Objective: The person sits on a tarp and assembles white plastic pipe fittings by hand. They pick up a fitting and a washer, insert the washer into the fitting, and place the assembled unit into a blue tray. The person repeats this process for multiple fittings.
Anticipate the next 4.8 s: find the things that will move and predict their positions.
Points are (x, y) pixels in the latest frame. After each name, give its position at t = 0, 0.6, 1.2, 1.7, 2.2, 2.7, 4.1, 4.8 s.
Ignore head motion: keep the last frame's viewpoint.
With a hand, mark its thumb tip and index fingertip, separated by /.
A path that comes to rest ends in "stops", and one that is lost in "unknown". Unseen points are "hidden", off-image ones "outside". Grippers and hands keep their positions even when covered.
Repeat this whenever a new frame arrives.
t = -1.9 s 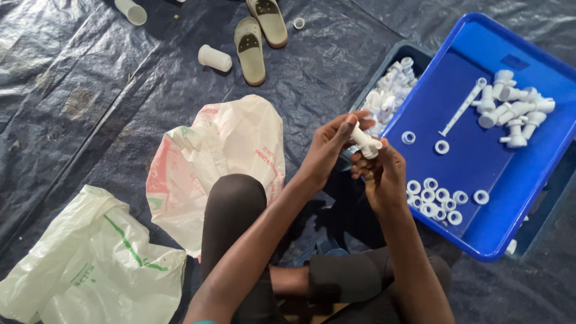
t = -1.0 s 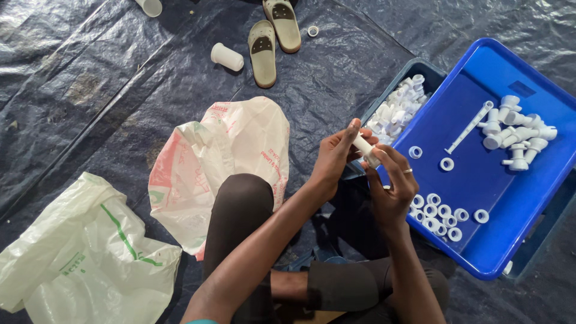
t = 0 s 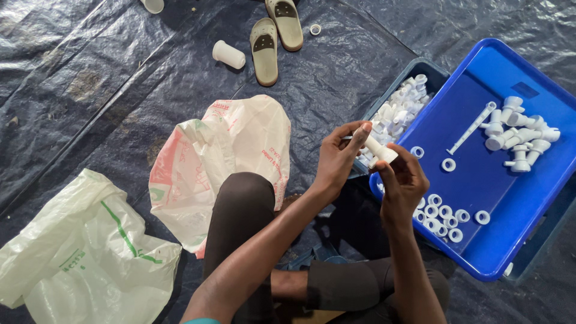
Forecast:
white plastic tap fitting: (378, 148) (372, 150) (382, 146) (374, 151) (366, 151) (373, 156) (376, 148) (375, 142)
left hand: (366, 129)/(370, 128) (357, 128)/(365, 142) (373, 133)/(373, 127) (370, 130)/(377, 120) (349, 133)/(358, 130) (358, 140)/(367, 132) (368, 130)/(371, 125) (361, 126)/(360, 129)
right hand: (381, 160)/(390, 144) (374, 164)/(382, 147) (382, 158)/(394, 142) (399, 155)/(370, 157) (362, 165)/(379, 152) (402, 161)/(376, 170) (395, 158)/(396, 149) (378, 156)/(390, 144)

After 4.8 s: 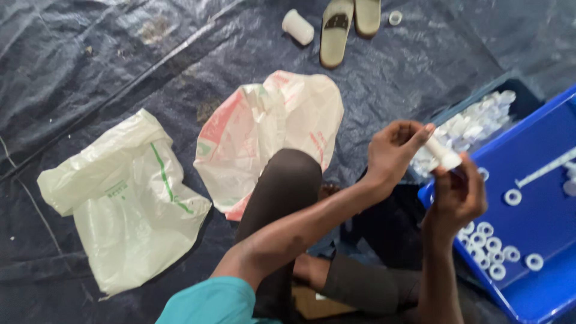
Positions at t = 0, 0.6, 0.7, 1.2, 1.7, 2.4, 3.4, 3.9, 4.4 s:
white plastic tap fitting: (440, 151) (413, 173) (411, 172) (411, 194) (385, 172) (409, 171) (396, 189) (399, 194) (395, 191)
left hand: (429, 131)/(425, 134) (422, 148)/(424, 139) (424, 148)/(427, 138) (416, 178)/(424, 161) (387, 158)/(394, 154) (409, 151)/(416, 143) (416, 151)/(430, 153) (425, 163)/(437, 166) (416, 155)/(427, 161)
right hand: (439, 167)/(457, 158) (432, 184)/(419, 180) (425, 187)/(419, 181) (401, 205)/(417, 198) (395, 187)/(407, 173) (398, 188)/(415, 181) (386, 196)/(400, 186) (400, 203)/(399, 193) (390, 198)/(398, 192)

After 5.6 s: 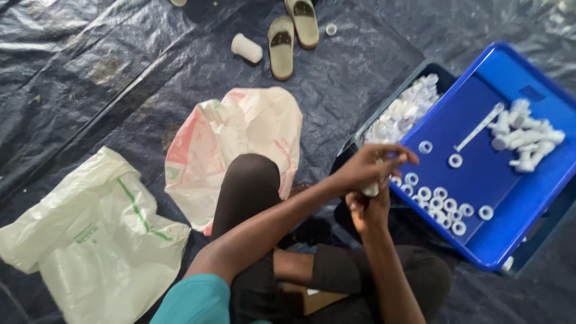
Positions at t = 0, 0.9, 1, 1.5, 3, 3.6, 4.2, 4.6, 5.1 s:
white plastic tap fitting: (372, 184) (373, 174) (373, 180) (366, 181) (373, 170) (374, 166) (375, 174) (367, 165) (392, 159)
left hand: (406, 154)/(415, 152) (387, 153)/(371, 168) (389, 156)/(373, 172) (389, 154)/(368, 173) (381, 135)/(362, 153) (393, 128)/(370, 150) (389, 141)/(369, 157) (374, 127)/(372, 148) (394, 143)/(400, 140)
right hand: (390, 173)/(367, 172) (368, 182)/(380, 172) (378, 184)/(370, 176) (384, 179)/(359, 182) (363, 174)/(373, 167) (393, 168)/(366, 167) (374, 179)/(370, 174) (366, 175)/(382, 164) (389, 170)/(398, 157)

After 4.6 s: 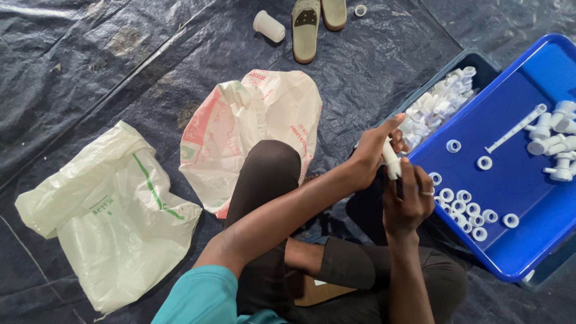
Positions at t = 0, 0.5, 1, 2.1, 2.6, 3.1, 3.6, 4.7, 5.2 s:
white plastic tap fitting: (391, 158) (420, 154) (426, 150) (421, 149) (420, 150) (417, 145) (411, 139) (411, 144) (414, 154)
left hand: (402, 117)/(397, 140) (424, 135)/(431, 133) (421, 131)/(424, 128) (422, 132)/(426, 121) (424, 131)/(427, 121) (420, 128)/(419, 118) (414, 122)/(413, 111) (415, 128)/(414, 114) (422, 146)/(422, 120)
right hand: (388, 169)/(408, 159) (415, 165)/(426, 152) (413, 159)/(437, 148) (418, 158)/(424, 156) (447, 167)/(402, 166) (423, 159)/(423, 152) (406, 161)/(430, 147) (404, 160)/(422, 151) (427, 165)/(425, 152)

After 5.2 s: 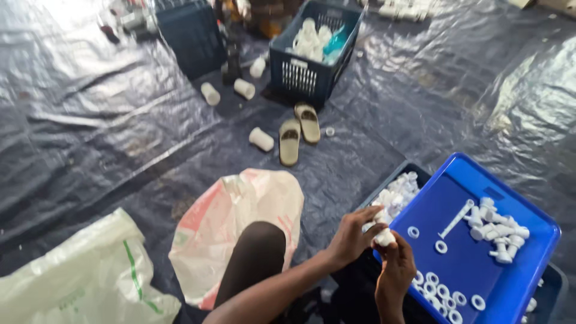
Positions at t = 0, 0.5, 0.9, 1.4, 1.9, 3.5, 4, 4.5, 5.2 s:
white plastic tap fitting: (381, 232) (379, 241) (373, 241) (381, 246) (382, 241) (370, 237) (381, 242) (398, 247) (406, 239)
left hand: (385, 225)/(381, 205) (375, 220)/(371, 228) (371, 219)/(363, 232) (372, 227)/(372, 228) (372, 222)/(377, 226) unknown
right hand: (392, 241)/(390, 232) (384, 250)/(390, 239) (374, 260)/(382, 246) (394, 255)/(393, 248) (400, 252)/(392, 248) (367, 253)/(395, 241) (381, 256)/(387, 250) (408, 263)/(393, 255) (399, 252)/(422, 249)

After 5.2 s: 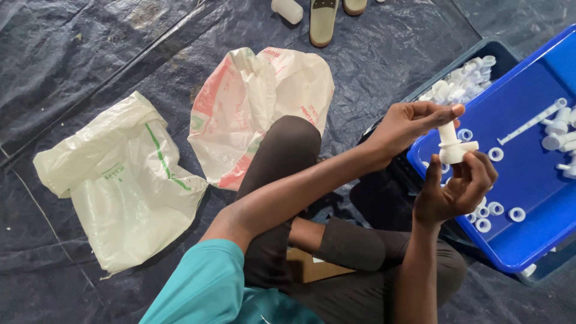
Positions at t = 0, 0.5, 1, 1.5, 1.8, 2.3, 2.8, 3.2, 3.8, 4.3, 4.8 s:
white plastic tap fitting: (449, 141) (430, 141) (447, 150) (430, 143) (425, 147) (443, 151) (446, 154) (454, 155) (429, 145) (423, 137) (407, 129)
left hand: (451, 115)/(453, 125) (436, 112)/(429, 134) (453, 128)/(455, 129) (434, 117)/(416, 122) (431, 114)/(410, 134) (445, 123)/(439, 137) (452, 133)/(461, 132) (457, 130)/(480, 122) (438, 125)/(460, 122) (429, 118)/(450, 118) (412, 109)/(428, 108)
right hand: (435, 156)/(468, 155) (423, 154)/(441, 152) (473, 166)/(441, 158) (424, 156)/(441, 151) (411, 160)/(443, 165) (437, 167)/(452, 169) (431, 167)/(449, 171) (457, 175)/(456, 160) (441, 164)/(437, 139) (417, 155)/(424, 147) (408, 148)/(420, 136)

